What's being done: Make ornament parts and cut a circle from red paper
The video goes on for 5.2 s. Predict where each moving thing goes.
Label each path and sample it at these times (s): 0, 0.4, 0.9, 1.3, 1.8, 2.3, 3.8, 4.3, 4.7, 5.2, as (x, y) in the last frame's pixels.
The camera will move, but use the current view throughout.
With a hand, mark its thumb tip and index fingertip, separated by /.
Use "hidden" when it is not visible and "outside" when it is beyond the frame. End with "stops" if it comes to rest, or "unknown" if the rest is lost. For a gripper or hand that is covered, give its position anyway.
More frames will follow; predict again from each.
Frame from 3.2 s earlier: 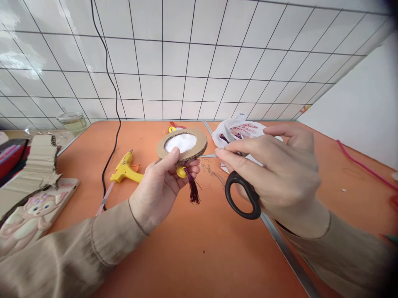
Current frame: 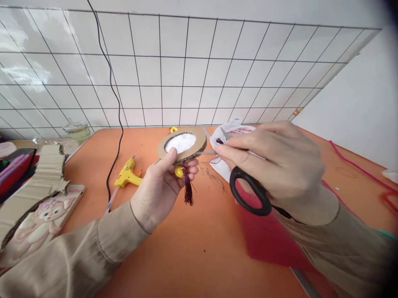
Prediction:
round cardboard ornament with white center and tassel: (182, 144) (177, 137) (180, 138) (181, 140) (181, 140) (182, 141) (182, 143) (184, 151) (181, 149) (181, 148)
black-handled scissors: (236, 172) (238, 167) (233, 169) (235, 171) (233, 170) (230, 171) (226, 173) (215, 183) (208, 184) (212, 183)
left hand: (176, 147)/(193, 150) (173, 140)/(188, 142) (173, 143)/(192, 145) (176, 143)/(192, 147) (176, 145)/(191, 143) (176, 145)/(192, 150) (179, 150)/(192, 155) (186, 160)/(193, 164) (184, 158)/(192, 162) (185, 157)/(190, 161)
right hand: (232, 148)/(219, 157) (217, 166)/(212, 171) (212, 170)/(209, 173) (214, 170)/(210, 173) (213, 169)/(211, 173) (211, 171)/(208, 176) (207, 172)/(206, 175) (221, 165)/(217, 180) (219, 162)/(211, 174) (216, 162)/(217, 178)

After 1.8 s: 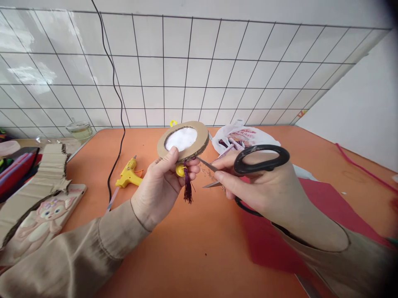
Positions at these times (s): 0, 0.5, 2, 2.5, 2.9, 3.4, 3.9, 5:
round cardboard ornament with white center and tassel: (183, 141) (184, 142) (184, 144) (186, 152) (183, 150) stops
black-handled scissors: (236, 172) (233, 173) (229, 175) (218, 185) (210, 185) (215, 185) (214, 183) (215, 180)
left hand: (178, 145)/(193, 144) (178, 145)/(194, 151) (181, 151)/(194, 156) (188, 161)/(195, 165) (186, 159)/(193, 163) stops
right hand: (216, 170)/(213, 174) (214, 172)/(210, 177) (210, 173)/(208, 177) (224, 167)/(219, 181) (221, 163)/(213, 175) (219, 164)/(219, 179) (218, 164)/(211, 172) (218, 162)/(214, 172)

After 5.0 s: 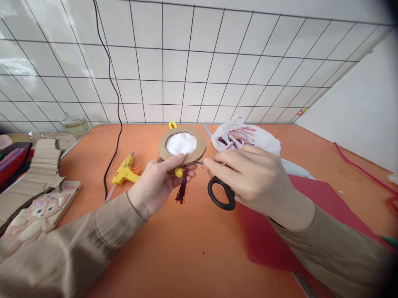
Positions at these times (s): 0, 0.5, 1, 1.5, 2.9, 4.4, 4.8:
round cardboard ornament with white center and tassel: (182, 145) (183, 145) (185, 150) (192, 152) (197, 147) (185, 137) (186, 138)
black-handled scissors: (216, 179) (224, 180) (227, 176) (217, 190) (217, 189) (210, 183) (209, 181)
left hand: (185, 154)/(191, 158) (183, 154)/(190, 157) (184, 155)/(193, 158) (185, 148)/(202, 160) (185, 149)/(200, 155) (186, 148)/(192, 150) (186, 149)/(192, 150)
right hand: (219, 159)/(214, 170) (223, 160)/(216, 168) (223, 156)/(211, 157) (216, 158)/(209, 167) (219, 158)/(206, 162) (213, 168)/(214, 180) (223, 166)/(217, 180)

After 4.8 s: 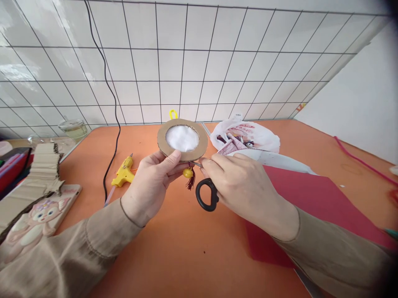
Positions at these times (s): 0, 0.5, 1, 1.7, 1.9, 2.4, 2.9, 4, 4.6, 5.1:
round cardboard ornament with white center and tassel: (182, 139) (182, 141) (182, 142) (185, 141) (185, 140) (187, 145) (190, 150) (187, 148) (188, 150) (186, 145)
black-handled scissors: (206, 180) (208, 178) (237, 175) (232, 181) (233, 186) (227, 188) (231, 187) (224, 184) (224, 187) (219, 183)
left hand: (182, 149)/(189, 151) (183, 150)/(188, 151) (181, 148)/(188, 152) (180, 145)/(189, 150) (179, 144)/(191, 149) (175, 140)/(192, 145) (177, 142)/(193, 148) (177, 148)/(192, 147) (179, 148)/(193, 147) (180, 152)/(192, 153)
right hand: (219, 165)/(214, 179) (213, 164)/(214, 175) (216, 170)/(213, 173) (231, 164)/(215, 170) (230, 165)/(214, 170) (225, 167)/(211, 177) (226, 166)/(216, 173) (223, 160)/(221, 178) (221, 163)/(215, 175) (219, 160)/(216, 177)

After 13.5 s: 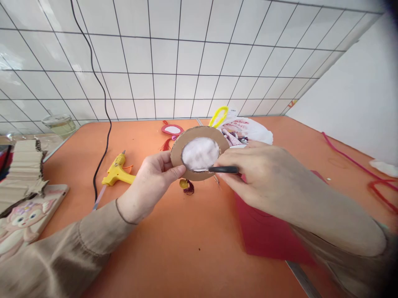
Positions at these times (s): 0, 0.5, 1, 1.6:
round cardboard ornament with white center and tassel: (200, 153) (188, 145) (175, 137) (174, 136)
left hand: (195, 164)/(192, 164) (183, 156)/(186, 158) (173, 144)/(179, 147) (168, 140)/(180, 146)

